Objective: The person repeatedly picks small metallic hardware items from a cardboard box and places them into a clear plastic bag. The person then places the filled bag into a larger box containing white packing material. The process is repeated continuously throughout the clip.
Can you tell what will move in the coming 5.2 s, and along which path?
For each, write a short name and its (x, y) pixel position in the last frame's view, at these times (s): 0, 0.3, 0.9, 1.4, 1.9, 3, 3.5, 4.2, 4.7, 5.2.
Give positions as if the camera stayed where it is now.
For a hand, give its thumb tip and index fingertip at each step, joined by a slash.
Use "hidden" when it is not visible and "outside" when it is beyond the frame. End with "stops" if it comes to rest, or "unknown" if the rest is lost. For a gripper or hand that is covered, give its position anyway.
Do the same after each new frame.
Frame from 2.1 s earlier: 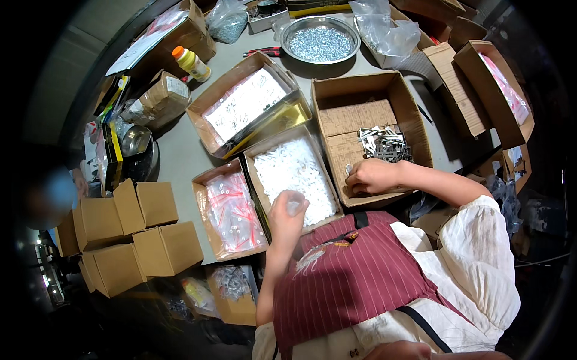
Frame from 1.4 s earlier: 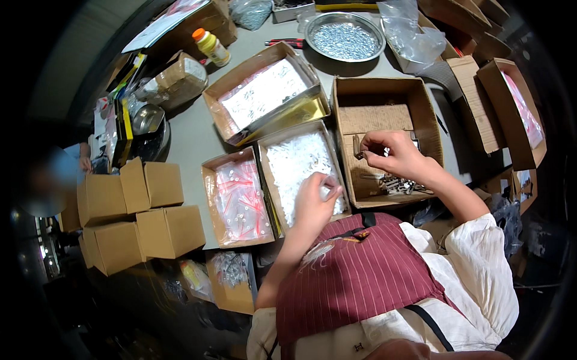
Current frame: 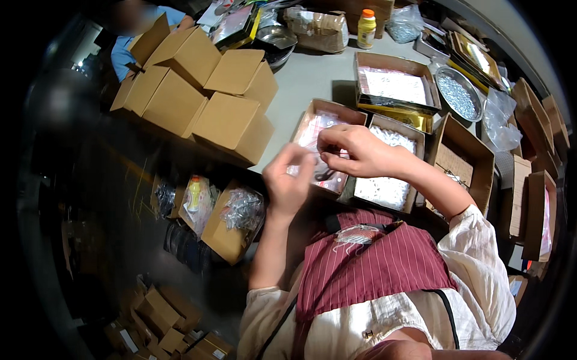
small clear zip bag: (317, 167) (246, 188) hidden hidden hidden hidden hidden hidden hidden hidden
small clear zip bag: hidden hidden (323, 148) (332, 156) (332, 148) (403, 168) (405, 176) (395, 173) stops
slotted metal brackets: hidden hidden hidden hidden hidden hidden (447, 182) (449, 160) (438, 166) (437, 156)
left hand: (304, 154)/(306, 156) (237, 187)/(239, 188) (313, 150)/(312, 138) (325, 135)/(326, 128) (338, 137)/(331, 140) (404, 177)/(412, 147) (413, 181)/(410, 169) (402, 177)/(401, 167) (403, 177)/(400, 168) (406, 181)/(402, 171)
right hand: (329, 160)/(329, 150) (326, 157)/(331, 150) (334, 153)/(335, 152) (355, 144)/(353, 140) (374, 186)/(371, 182) (426, 192)/(407, 171) (442, 197)/(455, 183) (447, 171)/(451, 166) (435, 166)/(437, 173) (440, 155)/(440, 158)

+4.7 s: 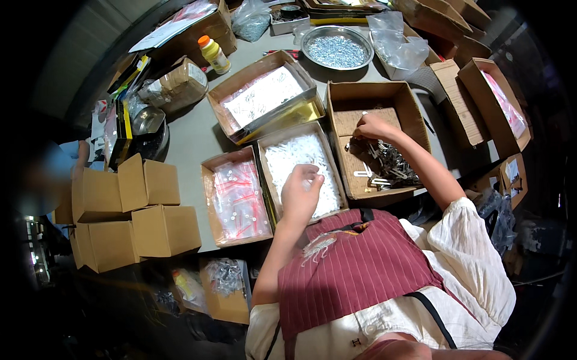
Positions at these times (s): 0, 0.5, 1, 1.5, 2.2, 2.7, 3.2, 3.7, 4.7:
small clear zip bag: (311, 181) (315, 181) (326, 181) (323, 177) (293, 186) (246, 229) (212, 276) hidden hidden
small clear zip bag: hidden hidden hidden hidden hidden hidden hidden (233, 205) (266, 207)
slotted metal brackets: (358, 131) (345, 131) (329, 169) (324, 172) (300, 187) (250, 229) hidden hidden hidden
left hand: (320, 178)/(313, 171) (326, 178)/(317, 172) (333, 180)/(324, 170) (331, 173)/(317, 169) (293, 188)/(292, 175) (234, 222)/(234, 223) (208, 276)/(205, 276) (238, 217)/(219, 207) (267, 201)/(269, 193)
right hand: (354, 134)/(361, 138) (346, 128)/(350, 129) (338, 186)/(330, 178) (329, 161)/(335, 156) (312, 180)/(306, 174) (245, 224)/(242, 213) (245, 205)/(243, 194) (235, 186)/(237, 183) (312, 190)/(305, 181)

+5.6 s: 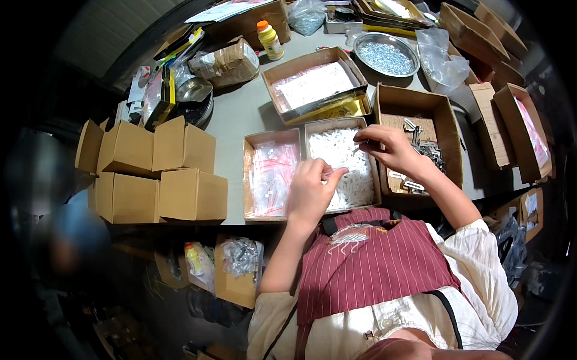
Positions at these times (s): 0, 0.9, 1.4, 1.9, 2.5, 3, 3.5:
small clear zip bag: (328, 176) (346, 170) (338, 174) (338, 174) (347, 174) (364, 175) (339, 162)
slotted metal brackets: hidden (402, 123) (397, 130) (387, 133) (390, 142) (366, 167) (344, 169)
left hand: (341, 173)/(330, 172) (356, 169)/(346, 161) (350, 173)/(341, 168) (348, 175)/(341, 171) (356, 174)/(348, 169) (363, 175)/(360, 166) (329, 162)/(332, 157)
right hand: (363, 151)/(356, 138) (392, 134)/(389, 123) (396, 127)/(400, 124) (388, 133)/(391, 131) (387, 138)/(391, 135) (383, 191)/(366, 181) (360, 157)/(355, 145)

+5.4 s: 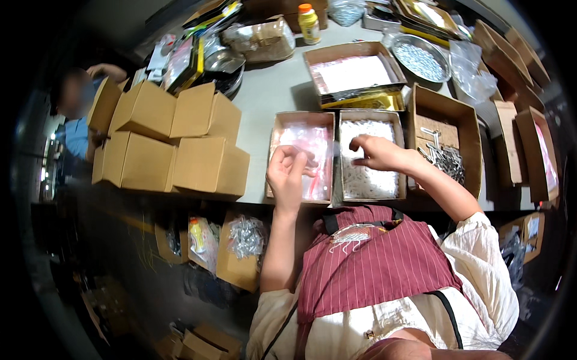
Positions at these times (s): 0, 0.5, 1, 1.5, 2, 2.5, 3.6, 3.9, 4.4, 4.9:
small clear zip bag: (311, 162) (337, 163) (366, 163) (384, 162) (376, 167) (373, 169) (382, 169) (369, 167) (358, 169) (324, 172)
slotted metal brackets: hidden hidden hidden hidden hidden (432, 128) (386, 166) (369, 170) (358, 173) (327, 177)
left hand: (303, 153)/(303, 150) (337, 152)/(337, 150) (373, 160)/(369, 156) (391, 165)/(385, 153) (380, 167)/(376, 156) (381, 169)/(376, 160) (393, 173)/(390, 158) (359, 166)/(362, 153) (342, 169)/(343, 160) (308, 158)/(307, 157)
right hand: (354, 167)/(351, 153) (377, 165)/(376, 161) (399, 140)/(397, 130) (407, 164)/(398, 152) (416, 152)/(406, 140) (430, 129)/(434, 126) (400, 167)/(389, 155) (388, 170)/(371, 155) (369, 162)/(362, 156) (320, 161)/(322, 154)

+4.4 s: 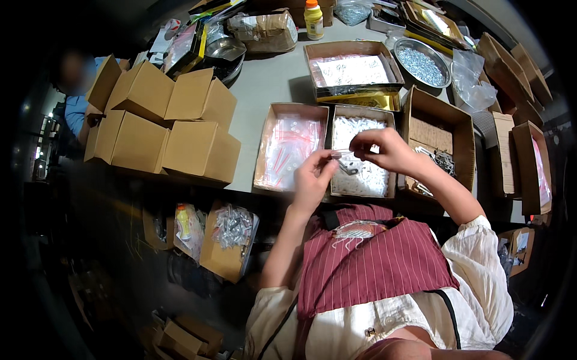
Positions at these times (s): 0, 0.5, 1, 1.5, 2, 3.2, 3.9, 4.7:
small clear zip bag: (348, 163) (313, 162) (228, 203) hidden hidden hidden hidden hidden
small clear zip bag: hidden hidden hidden (295, 144) (329, 152) (359, 150) (379, 156) (369, 165)
slotted metal brackets: (348, 167) (316, 168) (229, 202) hidden hidden hidden hidden hidden
left hand: (333, 162)/(334, 153) (299, 147)/(298, 146) (216, 205)/(216, 204) (251, 184)/(245, 174) (322, 148)/(329, 140) (366, 150)/(360, 149) (383, 159)/(380, 143) (376, 171)/(372, 159)
right hand: (360, 157)/(354, 150) (310, 151)/(313, 145) (285, 159)/(290, 150) (304, 142)/(300, 136) (339, 152)/(339, 147) (394, 145)/(384, 132) (407, 163)/(389, 149) (427, 151)/(430, 147)

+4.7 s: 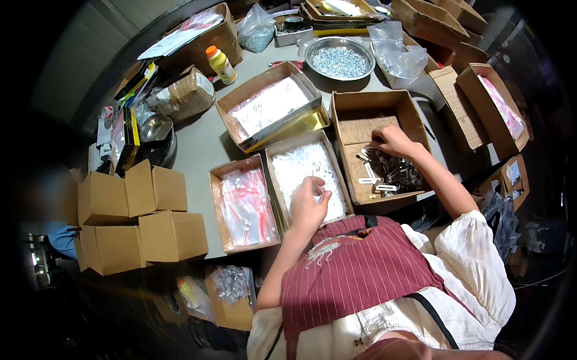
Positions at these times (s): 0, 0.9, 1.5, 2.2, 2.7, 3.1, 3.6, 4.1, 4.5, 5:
small clear zip bag: (319, 192) (332, 189) (341, 192) (289, 199) (235, 246) (226, 282) hidden hidden hidden hidden
small clear zip bag: hidden hidden hidden hidden hidden hidden (263, 216) (277, 208) (303, 207) (319, 182)
slotted metal brackets: (373, 143) (356, 143) (338, 190) (297, 207) (242, 251) hidden hidden hidden hidden hidden
left hand: (328, 193)/(320, 184) (341, 188)/(331, 181) (349, 194)/(340, 179) (273, 188)/(277, 190) (217, 248)/(219, 248) (217, 274)/(215, 271) (252, 215)/(251, 208) (273, 202)/(270, 203) (318, 203)/(302, 202) (327, 187)/(313, 173)
right hand: (375, 145)/(378, 140) (359, 145)/(361, 143) (345, 212)/(346, 204) (293, 186)/(290, 173) (250, 221)/(250, 211) (251, 205)/(249, 195) (276, 202)/(267, 198) (319, 197)/(314, 195) (311, 182)/(307, 174) (358, 189)/(330, 186)

